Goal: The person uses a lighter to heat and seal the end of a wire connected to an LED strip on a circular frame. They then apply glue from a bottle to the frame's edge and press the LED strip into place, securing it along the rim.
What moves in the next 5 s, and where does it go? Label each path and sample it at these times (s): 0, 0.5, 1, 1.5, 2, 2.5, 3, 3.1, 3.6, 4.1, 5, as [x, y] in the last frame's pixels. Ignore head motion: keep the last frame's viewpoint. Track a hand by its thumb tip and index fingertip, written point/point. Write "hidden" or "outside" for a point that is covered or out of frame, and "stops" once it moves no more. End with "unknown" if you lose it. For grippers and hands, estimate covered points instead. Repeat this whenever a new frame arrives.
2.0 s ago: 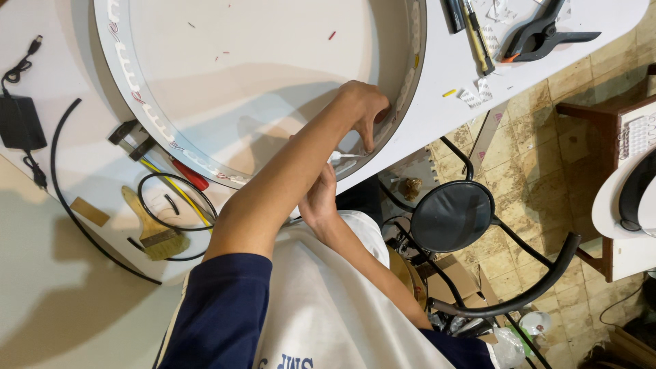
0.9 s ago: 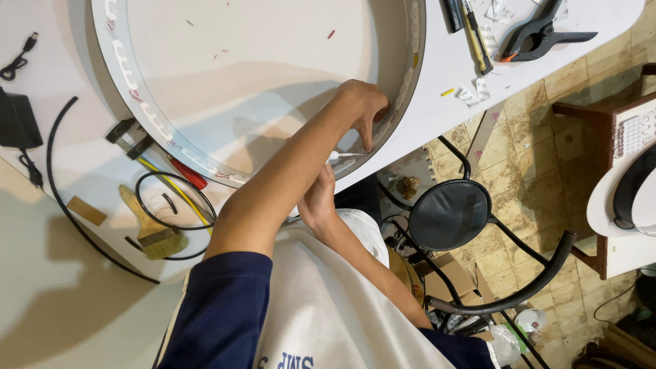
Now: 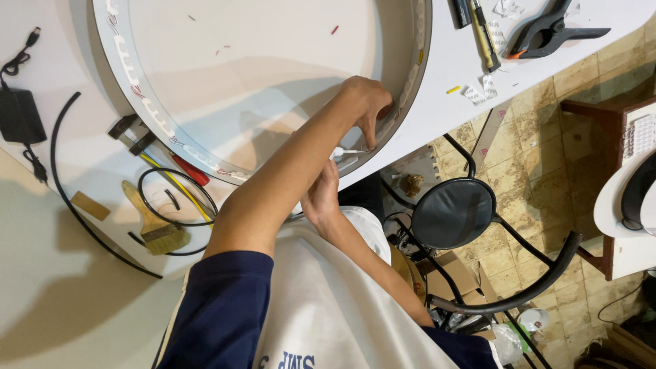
white glue bottle with thin nozzle: [335, 154] [334, 155] [314, 207] [396, 194] outside outside outside stops
left hand: [367, 154]/[376, 116] [368, 156]/[373, 117] [367, 155]/[361, 125] [346, 86]/[345, 109] [303, 169]/[306, 172] [303, 168]/[311, 165] [353, 171]/[335, 151] [358, 171]/[342, 151] [349, 159]/[343, 163] [350, 158]/[343, 163] [335, 164]/[327, 156]
right hand: [306, 165]/[304, 151] [304, 169]/[303, 155] [306, 216]/[307, 198] [386, 195]/[394, 179] outside outside [438, 61]/[426, 61] [401, 88]/[388, 94] [347, 146]/[338, 149] [368, 142]/[362, 148] [343, 154]/[341, 158]

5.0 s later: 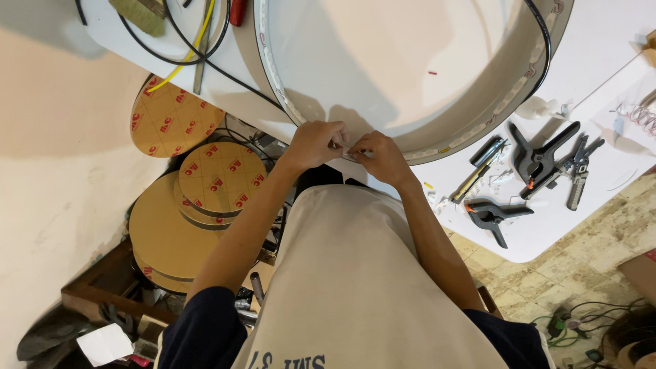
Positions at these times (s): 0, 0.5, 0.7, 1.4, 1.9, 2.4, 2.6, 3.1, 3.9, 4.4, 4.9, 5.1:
left hand: [341, 152]/[344, 141] [332, 149]/[329, 144] [333, 158]/[330, 150] [334, 166]/[331, 154] [334, 158]/[334, 153] [337, 159]/[339, 155] [337, 157]/[341, 147] [337, 159]/[343, 143] [340, 157]/[338, 154] stops

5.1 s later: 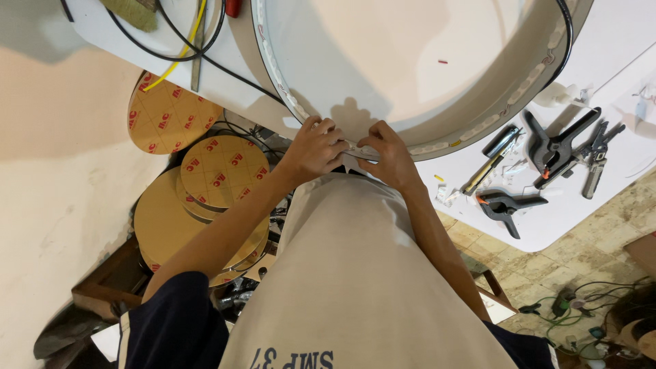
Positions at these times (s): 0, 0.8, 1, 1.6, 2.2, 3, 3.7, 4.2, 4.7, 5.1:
white glue bottle with thin nozzle: [552, 94] [552, 94] [552, 94] [552, 94] [552, 94] [552, 94] [578, 133] [416, 124] [399, 134] [381, 147]
right hand: [358, 159]/[360, 148] [360, 159]/[356, 153] [360, 160]/[356, 156] [358, 159]/[358, 158] [359, 157]/[359, 147] [495, 188]/[504, 188] [567, 131]/[585, 119] [417, 137]/[406, 124] [406, 143]/[392, 131] [371, 158]/[371, 150]

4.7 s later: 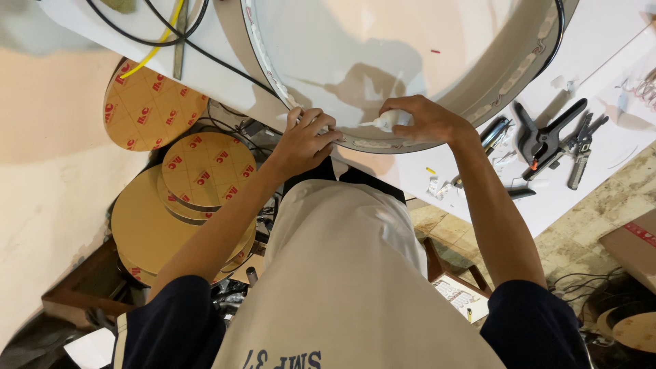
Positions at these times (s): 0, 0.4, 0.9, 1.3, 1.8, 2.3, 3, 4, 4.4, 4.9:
white glue bottle with thin nozzle: [392, 121] [374, 134] [365, 133] [361, 133] [371, 126] [393, 122] [390, 122] [363, 137] [363, 136] [383, 126]
right hand: [398, 131]/[384, 118] [363, 146]/[363, 138] [356, 145]/[356, 139] [354, 144]/[353, 138] [361, 138]/[358, 128] [388, 128]/[378, 117] [390, 131]/[379, 119] [361, 148]/[352, 136] [359, 146]/[351, 134] [384, 135]/[375, 124]

